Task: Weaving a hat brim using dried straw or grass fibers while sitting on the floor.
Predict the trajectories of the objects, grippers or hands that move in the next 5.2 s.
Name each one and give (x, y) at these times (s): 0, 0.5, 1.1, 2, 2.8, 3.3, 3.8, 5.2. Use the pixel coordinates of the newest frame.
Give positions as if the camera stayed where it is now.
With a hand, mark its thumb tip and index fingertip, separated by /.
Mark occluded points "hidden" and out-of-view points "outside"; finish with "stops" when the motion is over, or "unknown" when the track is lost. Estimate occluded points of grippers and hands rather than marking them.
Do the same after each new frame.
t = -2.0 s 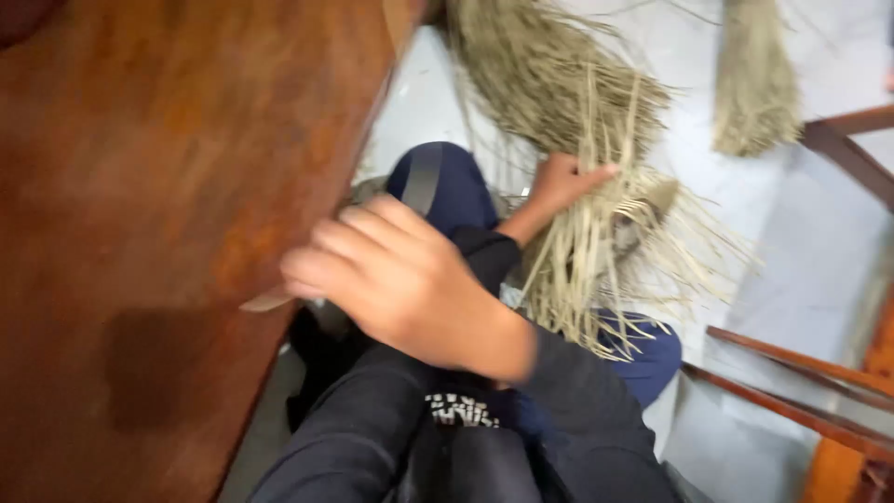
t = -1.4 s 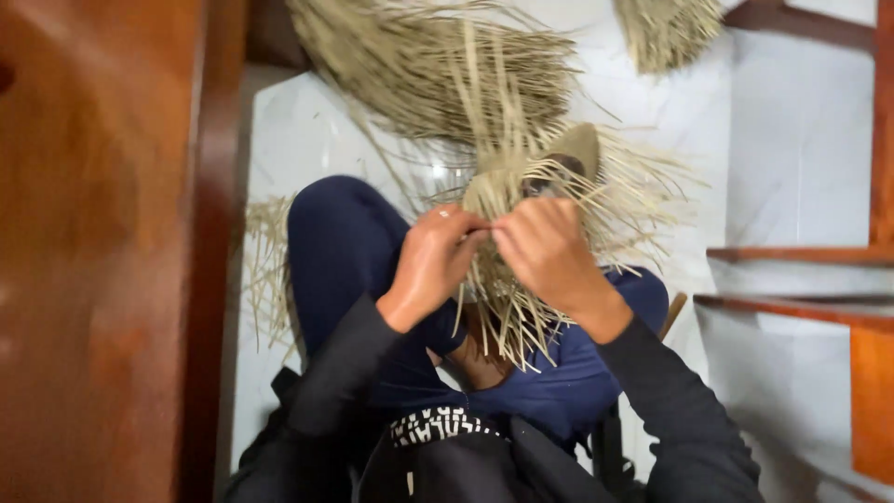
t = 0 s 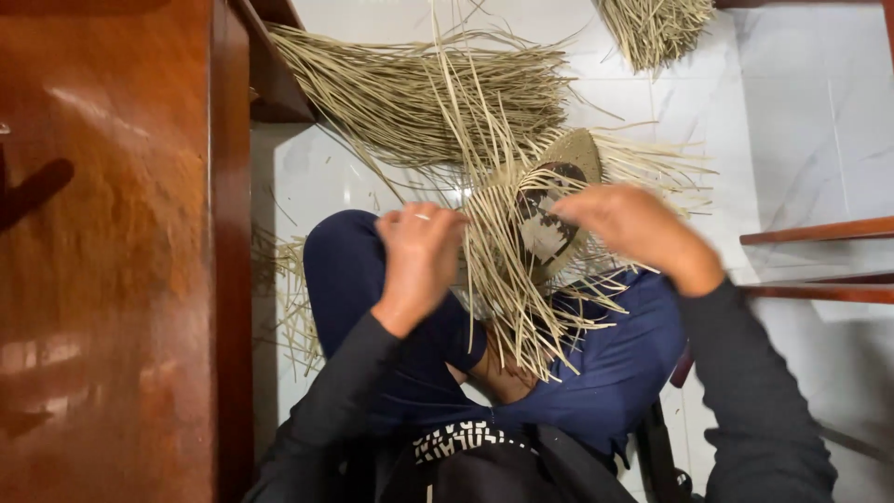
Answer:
left hand: (464, 226)/(466, 227) (402, 205)/(400, 200) (463, 206)/(463, 198) (467, 203)/(468, 197) (468, 203)/(472, 196) (474, 202)/(477, 196) (478, 198)/(474, 199) (490, 185)/(472, 200)
right hand: (566, 215)/(551, 212) (495, 192)/(499, 190) (488, 196)/(492, 196) (486, 201)/(479, 192) (468, 193)/(487, 186) (474, 190)/(483, 184) (482, 179)/(488, 184) (515, 358)/(520, 360)

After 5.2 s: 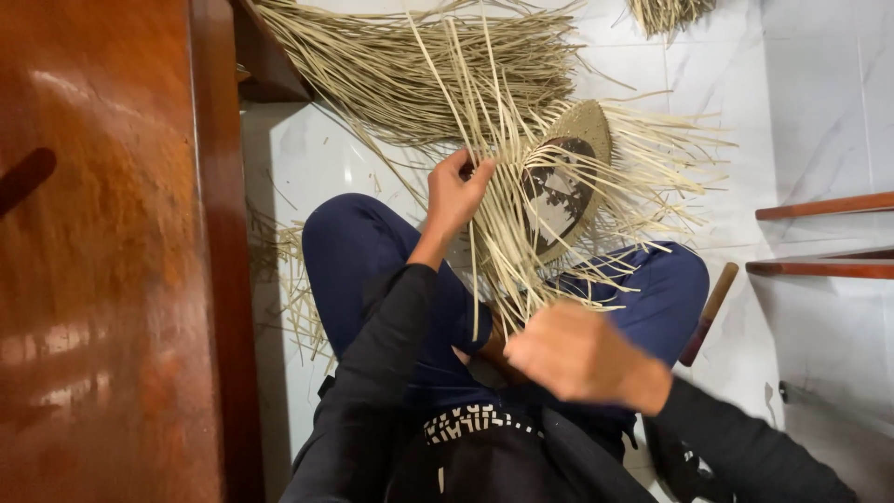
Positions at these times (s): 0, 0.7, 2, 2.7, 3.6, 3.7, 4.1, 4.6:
partly woven straw hat on a mold: (548, 189) (521, 194) (530, 200) (527, 200) (510, 203) stops
left hand: (492, 160)/(474, 176) (508, 169)/(497, 177) (464, 176)/(459, 177) (463, 175)/(466, 177) (460, 178)/(460, 178) (460, 177)/(465, 176) (461, 175)/(466, 173) (467, 170)/(472, 170)
right hand: (519, 340)/(525, 342) (523, 230)/(512, 174) (462, 174)/(445, 168) (590, 149)/(601, 141) (460, 173)/(478, 159) (460, 175)/(474, 163) (467, 171)/(465, 167) (460, 184)/(462, 183)

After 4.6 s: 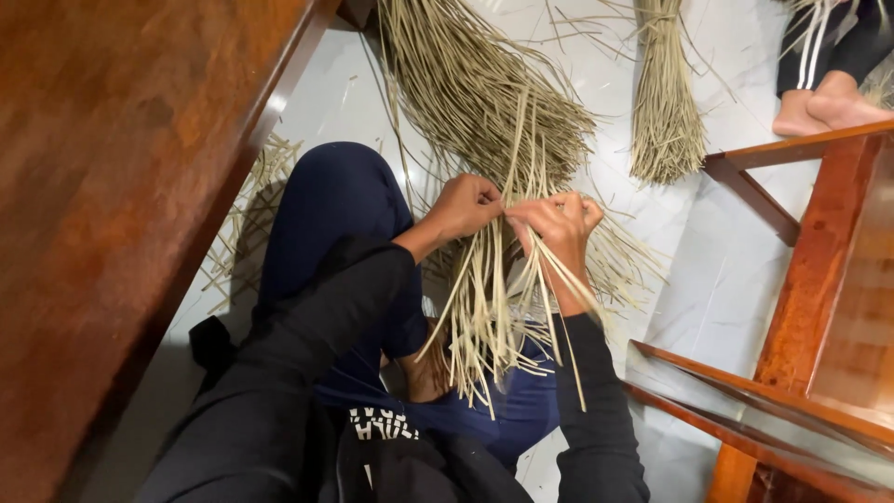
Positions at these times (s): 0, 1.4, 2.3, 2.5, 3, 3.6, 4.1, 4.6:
left hand: (503, 202)/(503, 203) (504, 205)/(495, 212) (506, 202)/(500, 210) (511, 202)/(500, 212) (513, 207)/(501, 217) (521, 202)/(522, 195) (521, 204)/(513, 212) (523, 211)/(524, 206)
right hand: (507, 214)/(510, 214) (521, 198)/(528, 198) (518, 213)/(526, 215) (520, 210)/(523, 215) (523, 222)/(527, 221) (525, 206)/(536, 200) (523, 221)/(530, 219) (530, 203)/(543, 202)

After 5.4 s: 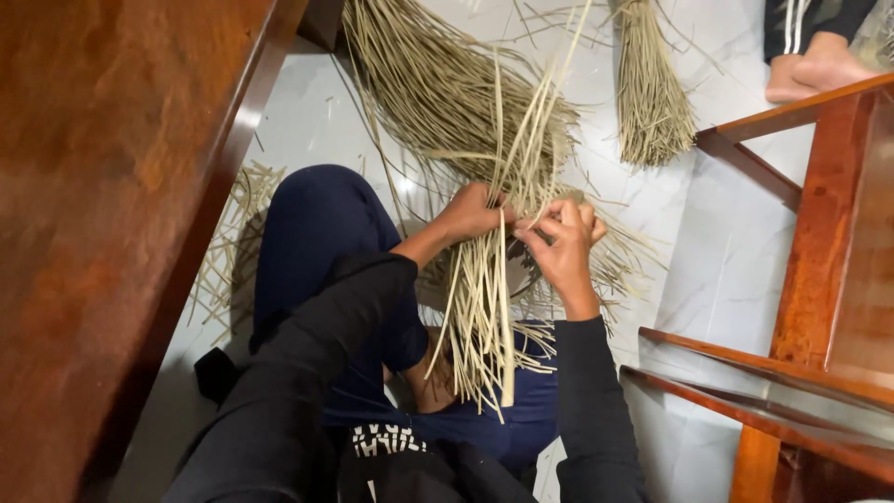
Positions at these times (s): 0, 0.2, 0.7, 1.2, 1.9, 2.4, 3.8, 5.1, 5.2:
partly woven straw hat on a mold: (514, 254) (515, 256) (518, 255) (518, 253) (521, 253) (527, 249) (529, 236) stops
left hand: (525, 212)/(506, 221) (515, 216)/(508, 218) (523, 217)/(511, 216) (522, 217)/(497, 227) (525, 218)/(511, 211) (527, 172)/(481, 191) (525, 212)/(507, 212) (477, 201)/(476, 202) (481, 204)/(480, 201)
right hand: (514, 229)/(527, 227) (520, 212)/(531, 216) (521, 237)/(527, 228) (532, 207)/(536, 207) (515, 249)/(525, 241) (478, 327)/(456, 318) (583, 191)/(578, 184) (439, 195)/(436, 197) (478, 205)/(469, 198)

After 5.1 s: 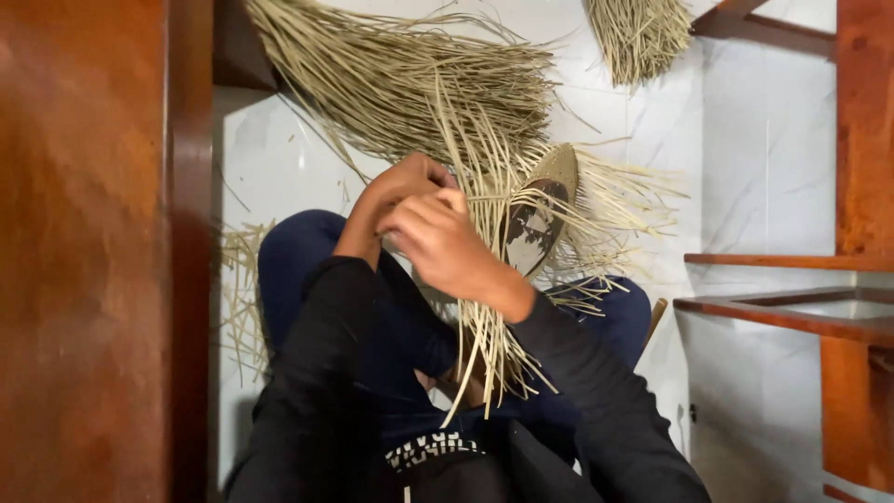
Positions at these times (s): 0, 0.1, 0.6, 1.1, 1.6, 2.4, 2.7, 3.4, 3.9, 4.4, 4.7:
partly woven straw hat on a mold: (522, 224) (521, 224) (509, 236) stops
left hand: (456, 200)/(457, 199) (459, 203)/(459, 199) (463, 202)/(460, 200) (457, 203)/(458, 198) (462, 200)/(463, 198) (465, 196)/(469, 201) (464, 198)/(466, 204) (471, 201)/(467, 200) (472, 197)/(472, 202) stops
right hand: (395, 228)/(393, 230) (438, 224)/(426, 220) (482, 207)/(467, 189) (466, 200)/(487, 193) (457, 206)/(471, 196) (468, 222)/(473, 210) (464, 190)/(477, 186) (473, 204)/(477, 199) (483, 213)/(484, 208) (479, 211)/(489, 206) (481, 194)/(505, 191)

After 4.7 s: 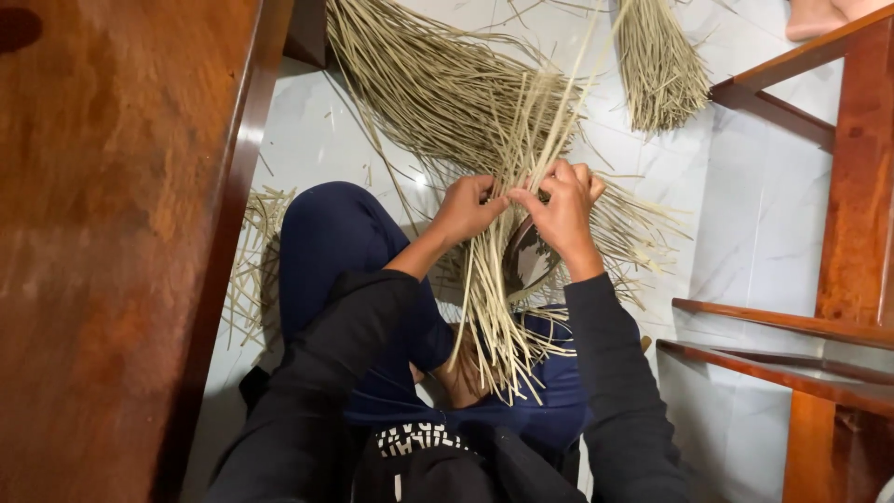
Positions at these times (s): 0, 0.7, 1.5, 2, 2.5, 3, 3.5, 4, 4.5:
partly woven straw hat on a mold: (528, 240) (527, 239) (528, 241) (527, 239) (528, 238) (527, 239) (543, 238) (561, 232) (549, 234)
left hand: (506, 193)/(501, 201) (514, 195)/(495, 207) (516, 198)/(511, 183) (518, 198)/(513, 200) (530, 197)/(511, 206) (526, 199)/(522, 194) (529, 198)/(519, 198) (548, 195)/(523, 205) (528, 206)/(505, 207)
right hand: (510, 193)/(533, 195) (514, 183)/(535, 186) (518, 192)/(538, 194) (523, 197)/(537, 195) (533, 196)/(543, 197) (527, 199)/(542, 194) (551, 178)/(559, 183) (538, 216)/(556, 229) (551, 198)/(560, 203)

